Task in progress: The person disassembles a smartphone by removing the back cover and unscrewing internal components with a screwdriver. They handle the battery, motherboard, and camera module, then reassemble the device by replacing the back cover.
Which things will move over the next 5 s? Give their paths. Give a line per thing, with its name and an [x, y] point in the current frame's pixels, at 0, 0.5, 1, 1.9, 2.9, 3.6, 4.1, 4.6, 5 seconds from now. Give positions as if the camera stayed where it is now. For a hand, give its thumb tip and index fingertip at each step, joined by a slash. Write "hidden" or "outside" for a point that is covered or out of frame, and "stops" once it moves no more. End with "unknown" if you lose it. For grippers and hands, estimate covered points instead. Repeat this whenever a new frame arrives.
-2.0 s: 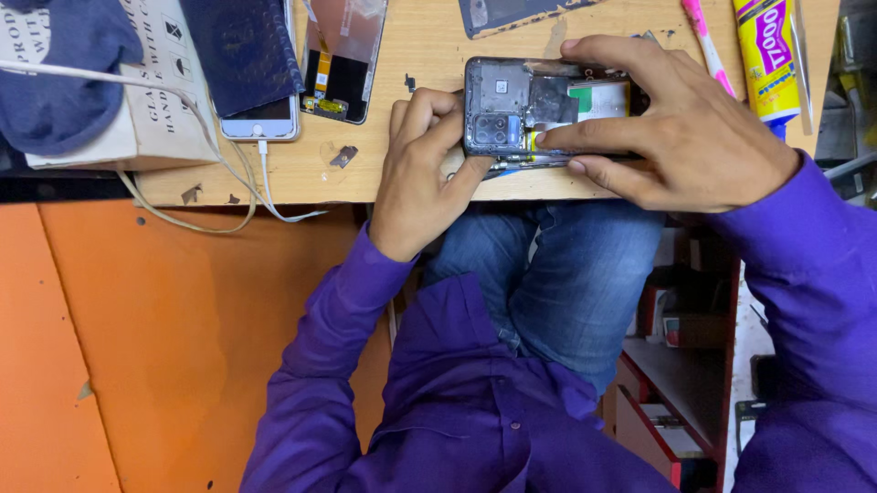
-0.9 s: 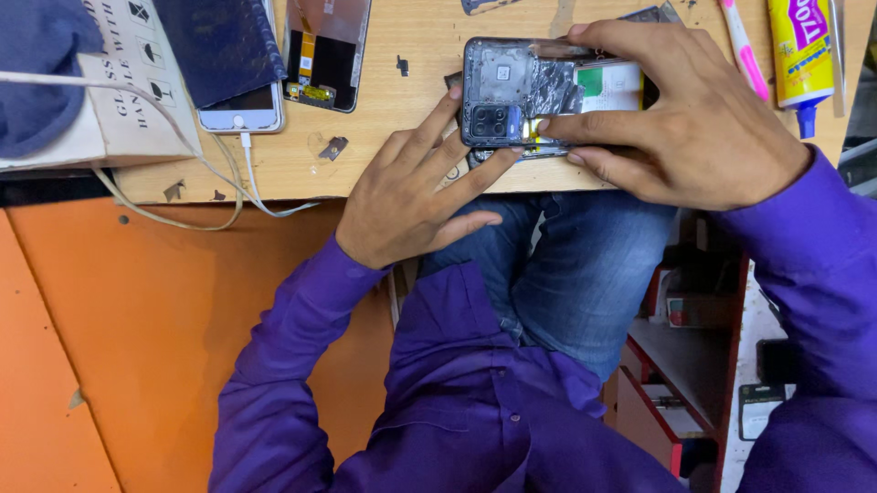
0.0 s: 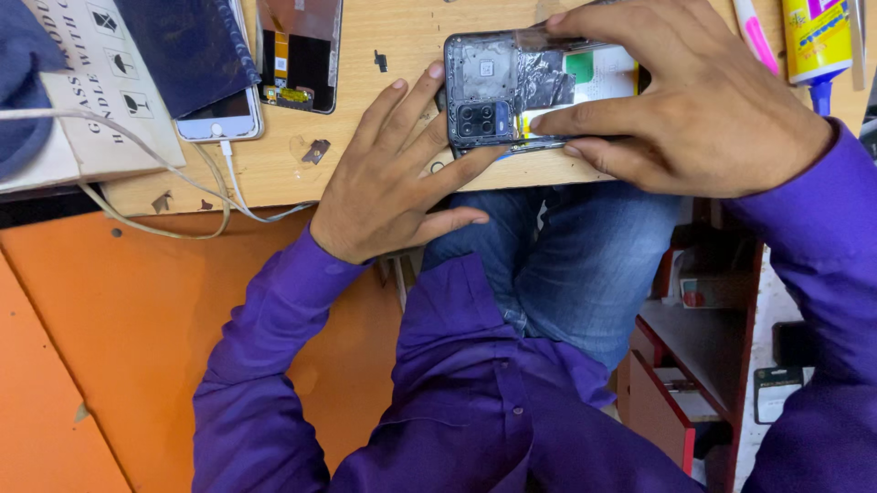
black smartphone: [559, 104] [559, 104] [559, 104] [555, 113] [548, 111] [543, 115] [569, 131] [580, 99] [547, 124]
black phone rear frame with camera cover: [543, 88] [543, 87] [541, 90] [552, 110] [546, 110] [539, 116] [566, 129] [580, 102] [546, 128]
left hand: [488, 219]/[503, 142] [494, 213]/[511, 144] [494, 206]/[504, 147] [497, 173]/[476, 82] [497, 170]/[488, 85] [493, 170]/[473, 97] [503, 173]/[491, 97] [484, 130]/[482, 91] [496, 162]/[477, 113]
right hand: [585, 161]/[549, 125] [587, 159]/[549, 124] [597, 159]/[549, 121] [590, 167]/[552, 51] [576, 166]/[569, 44] [579, 166]/[581, 51] [609, 118]/[614, 81] [613, 121]/[611, 75] [582, 123]/[604, 102]

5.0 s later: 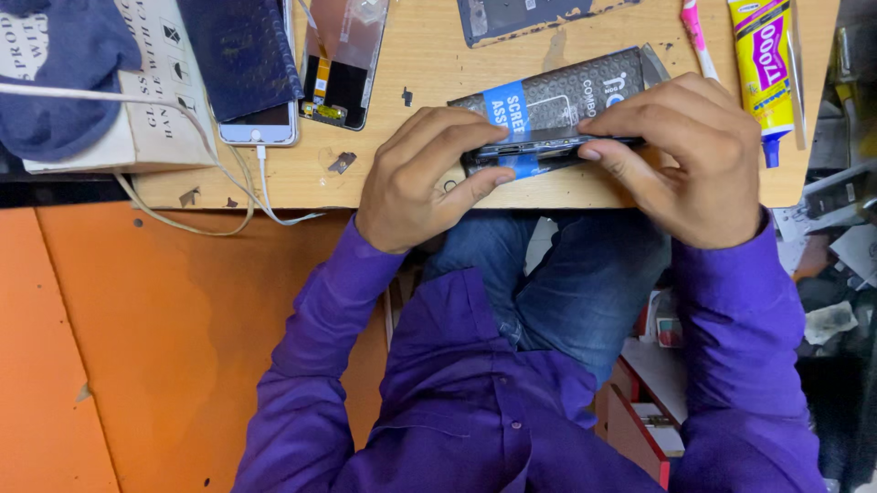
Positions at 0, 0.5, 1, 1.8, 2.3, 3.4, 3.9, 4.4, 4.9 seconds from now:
black smartphone: [551, 148] [548, 149] [555, 150] [551, 148] [562, 148] [670, 151] [668, 147] [686, 141] [709, 159]
left hand: [505, 177]/[493, 133] [513, 176]/[503, 151] [504, 177]/[506, 146] [517, 182]/[523, 150] [517, 181]/[522, 149] [648, 160]/[643, 144] [653, 156]/[636, 142] [691, 151]/[679, 132] [673, 154]/[677, 135]
right hand: [581, 149]/[601, 132] [584, 161]/[599, 143] [581, 162]/[594, 132] [570, 162]/[587, 153] [595, 161]/[610, 143] [665, 149]/[681, 130] [661, 152]/[680, 138] [677, 144]/[688, 123] [738, 159]/[742, 129]

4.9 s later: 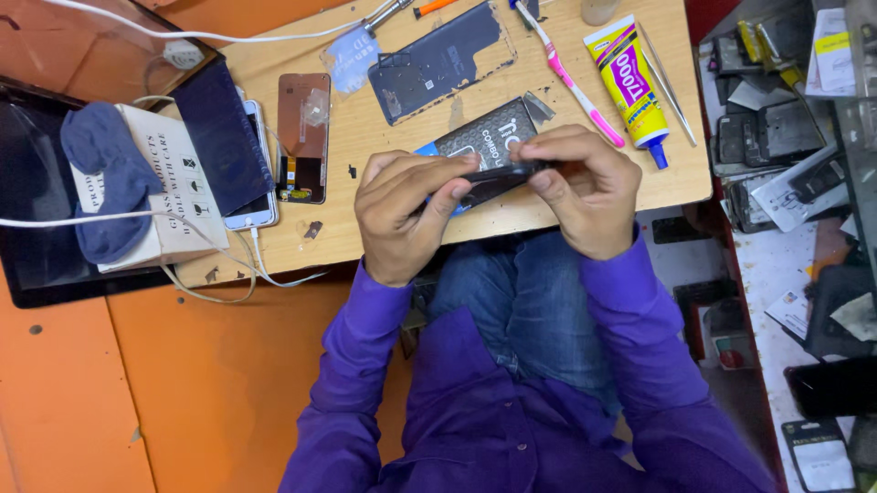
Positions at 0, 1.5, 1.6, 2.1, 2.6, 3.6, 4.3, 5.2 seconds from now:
black smartphone: [500, 177] [449, 194] [443, 189] [434, 181] [439, 189] [491, 166] [470, 191] [457, 168]
left hand: [470, 180]/[466, 167] [408, 214]/[417, 176] [379, 219]/[381, 170] [405, 194]/[395, 176] [422, 192]/[412, 183] [449, 180]/[442, 168] [473, 203]/[448, 170] [431, 147]/[411, 128]
right hand: [529, 170]/[528, 148] [480, 189]/[480, 163] [481, 190]/[476, 162] [458, 178]/[454, 159] [453, 184]/[462, 176] [523, 152]/[528, 135] [485, 191]/[492, 166] [493, 172]/[491, 152]

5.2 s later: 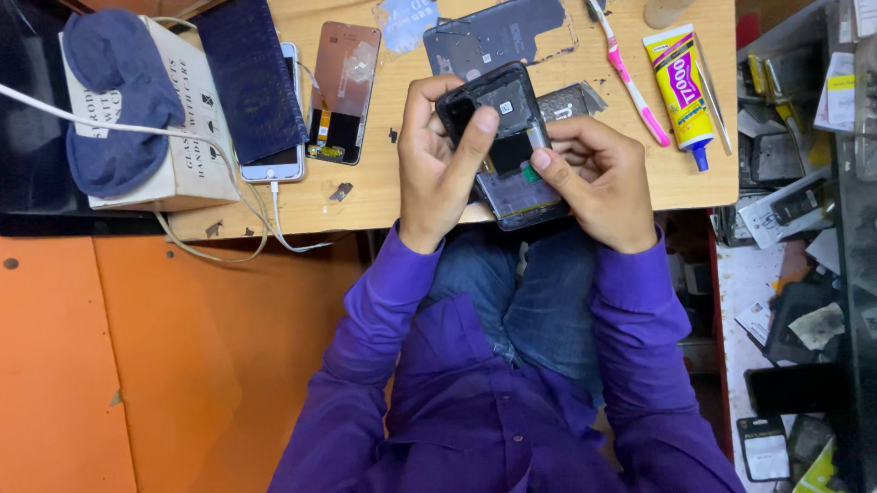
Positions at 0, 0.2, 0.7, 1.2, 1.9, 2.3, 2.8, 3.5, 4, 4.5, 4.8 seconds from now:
black smartphone: [504, 147] [506, 154] [507, 143] [496, 126] [473, 114] [485, 109] [496, 133] [496, 130] [498, 128] [499, 129] [520, 113]
black phone rear frame with camera cover: [504, 147] [506, 154] [507, 143] [496, 126] [473, 114] [485, 109] hidden hidden hidden hidden hidden
left hand: [489, 119]/[468, 98] [509, 133]/[473, 88] [514, 118]/[481, 76] [499, 99]/[470, 68] [461, 84]/[421, 84] [434, 72]/[439, 46] [481, 123]/[492, 97] [500, 115]/[494, 96] [505, 119]/[496, 101] [507, 123]/[498, 104] [456, 96]/[477, 53]
right hand: [536, 157]/[535, 138] [539, 163]/[538, 144] [545, 136]/[542, 116] [523, 129]/[525, 94] [477, 156]/[512, 92] [485, 168]/[511, 93] [549, 156]/[495, 117] [547, 128]/[487, 128] [545, 119]/[492, 119] [546, 114]/[484, 114] [579, 97]/[493, 97]

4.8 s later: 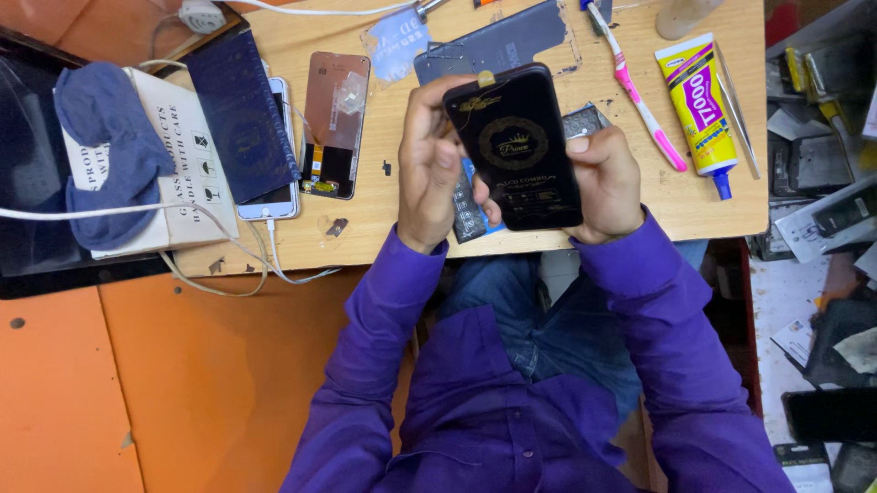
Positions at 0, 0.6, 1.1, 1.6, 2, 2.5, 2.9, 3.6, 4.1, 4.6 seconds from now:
black smartphone: [515, 148] [549, 109] [554, 108] [562, 107] [569, 109] [559, 111] [531, 119] [569, 119] [561, 133] [602, 153]
black and blue screen assembly packet: [477, 200] [477, 200] [477, 200] [477, 200] [477, 200] [477, 200] [477, 181] [479, 165] [512, 162] [512, 162]
left hand: [443, 144]/[468, 89] [471, 159]/[458, 141] [511, 227]/[482, 175] [519, 224]/[489, 173] [519, 227]/[491, 167] [503, 227]/[484, 175] [497, 219]/[472, 166] [483, 207]/[471, 163] [473, 183]/[465, 162] [585, 184]/[579, 133]
right hand: [576, 128]/[489, 129] [615, 89]/[509, 90] [619, 86]/[501, 100] [626, 76]/[504, 94] [635, 75]/[498, 86] [623, 85]/[499, 85] [596, 93]/[482, 105] [589, 138]/[541, 123] [545, 148]/[530, 120] [630, 160]/[542, 96]

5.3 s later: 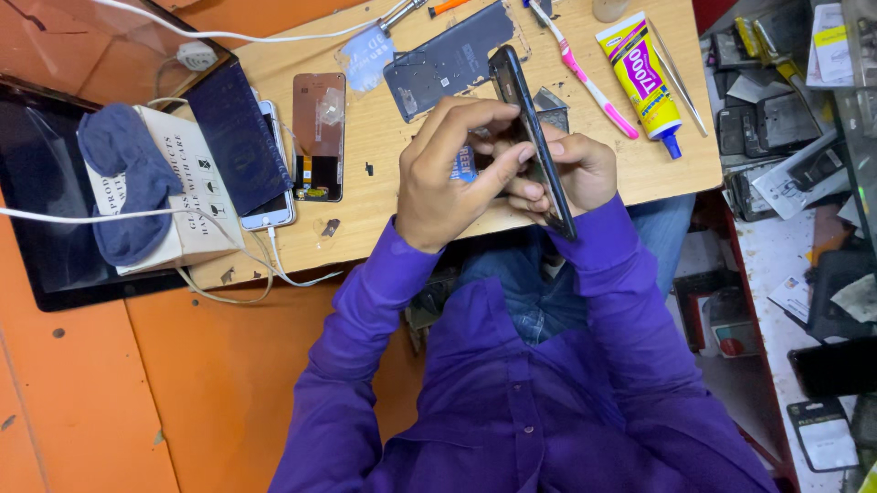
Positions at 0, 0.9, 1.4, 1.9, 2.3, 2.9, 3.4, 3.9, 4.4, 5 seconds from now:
black smartphone: [533, 142] [526, 157] [523, 155] [515, 147] [502, 142] [499, 144] [533, 150] [541, 141] stops
left hand: [524, 150]/[505, 107] [508, 144]/[499, 132] [507, 137]/[490, 129] [505, 157]/[498, 134] [477, 161]/[468, 148] [467, 161]/[458, 150] [502, 167]/[504, 135] [532, 152]/[535, 124] [553, 203]/[536, 131] [554, 191]/[537, 125]
right hand: [552, 138]/[494, 119] [546, 154]/[493, 138] [544, 157]/[483, 123] [533, 156]/[490, 110] [495, 168]/[500, 90] [486, 166]/[492, 82] [562, 141]/[500, 148] [567, 132]/[531, 170] [552, 130]/[537, 179] [553, 128]/[536, 168]

